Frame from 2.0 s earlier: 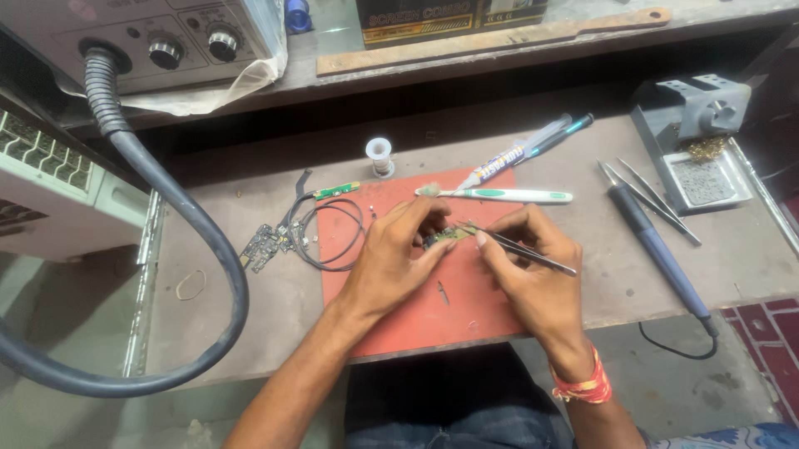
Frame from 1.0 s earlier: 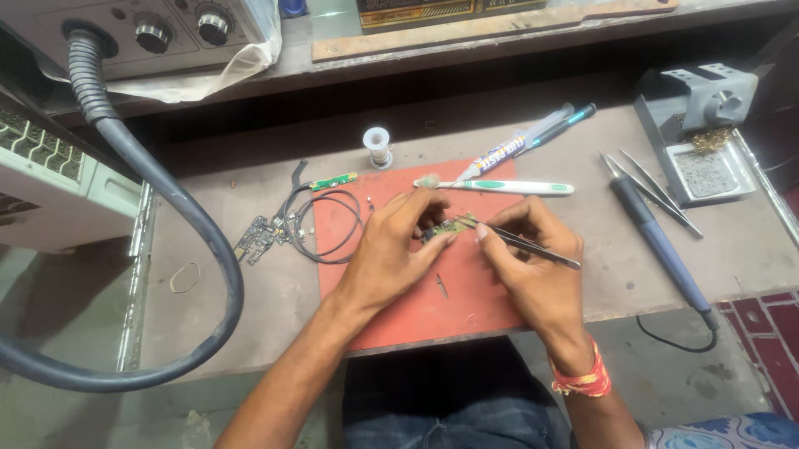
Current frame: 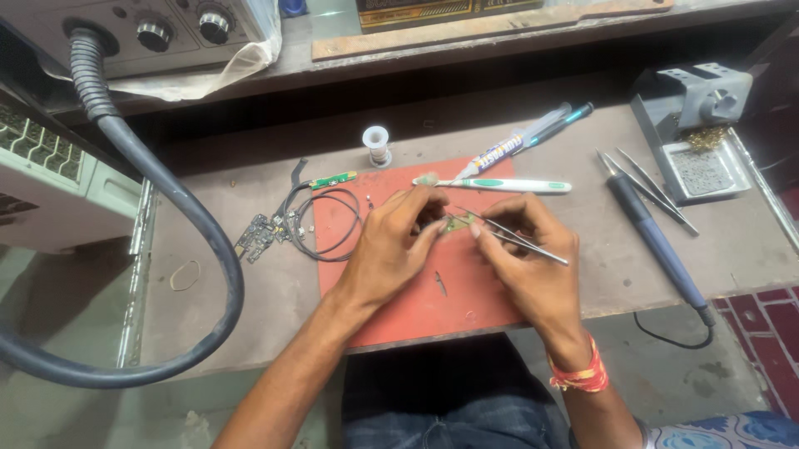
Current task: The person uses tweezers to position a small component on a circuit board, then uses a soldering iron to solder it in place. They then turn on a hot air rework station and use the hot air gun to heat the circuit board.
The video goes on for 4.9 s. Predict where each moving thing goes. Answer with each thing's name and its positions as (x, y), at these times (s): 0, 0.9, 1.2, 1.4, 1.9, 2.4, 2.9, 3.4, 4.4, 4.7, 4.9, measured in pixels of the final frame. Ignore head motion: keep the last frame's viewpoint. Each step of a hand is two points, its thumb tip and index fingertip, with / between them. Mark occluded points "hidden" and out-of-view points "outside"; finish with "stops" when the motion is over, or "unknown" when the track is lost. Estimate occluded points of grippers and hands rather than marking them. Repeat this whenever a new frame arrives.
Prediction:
left hand: (444, 223)/(443, 198) (445, 227)/(442, 200) (450, 229)/(442, 194) (451, 233)/(442, 193) (434, 239)/(445, 195) (433, 230)/(444, 193) (441, 237)/(448, 197) stops

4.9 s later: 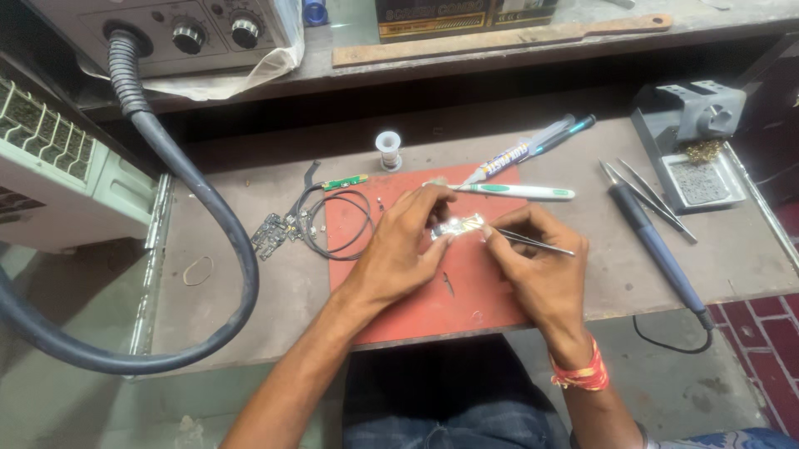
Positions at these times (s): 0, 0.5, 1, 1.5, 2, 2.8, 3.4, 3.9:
left hand: (446, 239)/(452, 198) (449, 236)/(453, 202) (450, 237)/(452, 202) (448, 237)/(452, 204) (448, 237)/(452, 204) (446, 238)/(451, 204) (453, 234)/(448, 208) (450, 236)/(442, 223)
right hand: (490, 230)/(494, 229) (485, 232)/(488, 228) (484, 234)/(489, 232) (481, 235)/(487, 231) (485, 233)/(489, 230) (481, 236)/(486, 232) (490, 226)/(501, 223) (491, 236)/(501, 212)

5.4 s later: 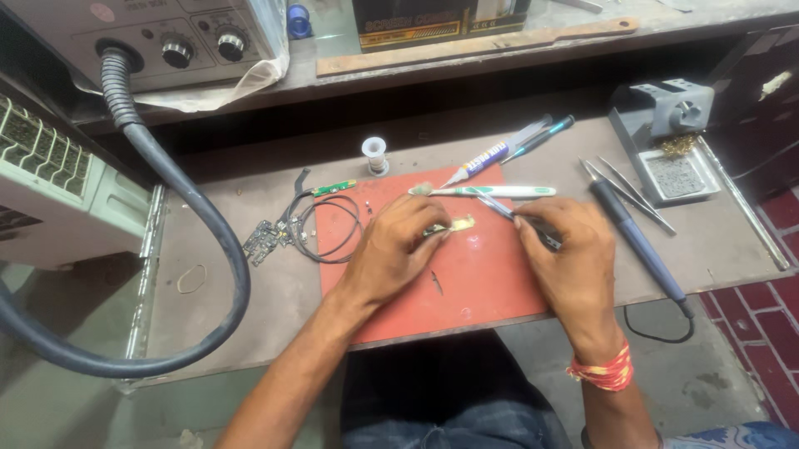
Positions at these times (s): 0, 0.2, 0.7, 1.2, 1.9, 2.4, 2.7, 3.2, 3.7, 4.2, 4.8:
metal tweezers: (516, 218) (517, 219) (496, 208) stops
blue soldering iron: (637, 237) (637, 237) (637, 237) (635, 232) (580, 228) (516, 245) (503, 252) (500, 246) (518, 238) (541, 229) (565, 236)
left hand: (444, 238)/(443, 224) (446, 240)/(447, 226) (449, 239)/(450, 224) (448, 239)/(448, 222) (443, 242)/(451, 225) (450, 238)/(461, 220) (446, 242)/(453, 222) (440, 239)/(457, 214) (444, 229)/(455, 207) (424, 215)/(424, 187) (439, 238)/(428, 220)
right hand: (519, 221)/(522, 207) (520, 220)/(525, 206) (583, 214)/(589, 188) (609, 215)/(627, 195) (554, 215)/(553, 188) (481, 237)/(491, 209) (468, 244)/(485, 210) (460, 255)/(476, 238) (454, 256)/(472, 224) (487, 218)/(488, 215) (508, 220)/(514, 229)

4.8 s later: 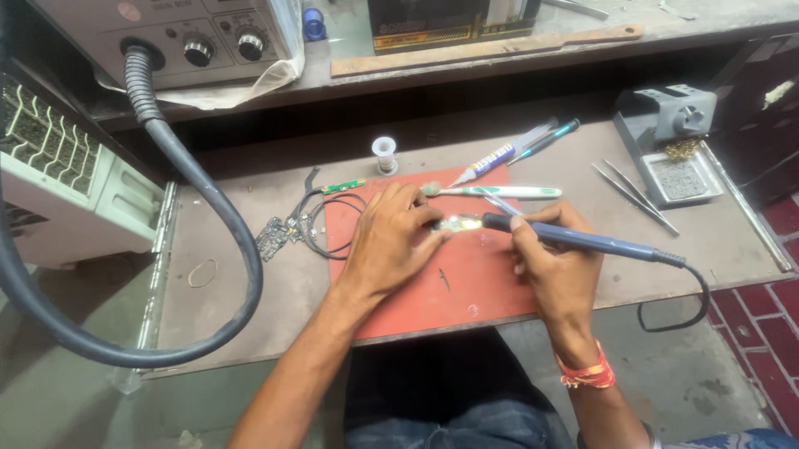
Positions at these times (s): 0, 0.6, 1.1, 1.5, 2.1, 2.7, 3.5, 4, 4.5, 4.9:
blue soldering iron: (572, 237) (568, 246) (564, 248) (562, 249) (561, 252) (555, 251) stops
right hand: (516, 220)/(521, 229) (512, 223)/(523, 232) (508, 227)/(519, 234) (505, 230)/(514, 233) stops

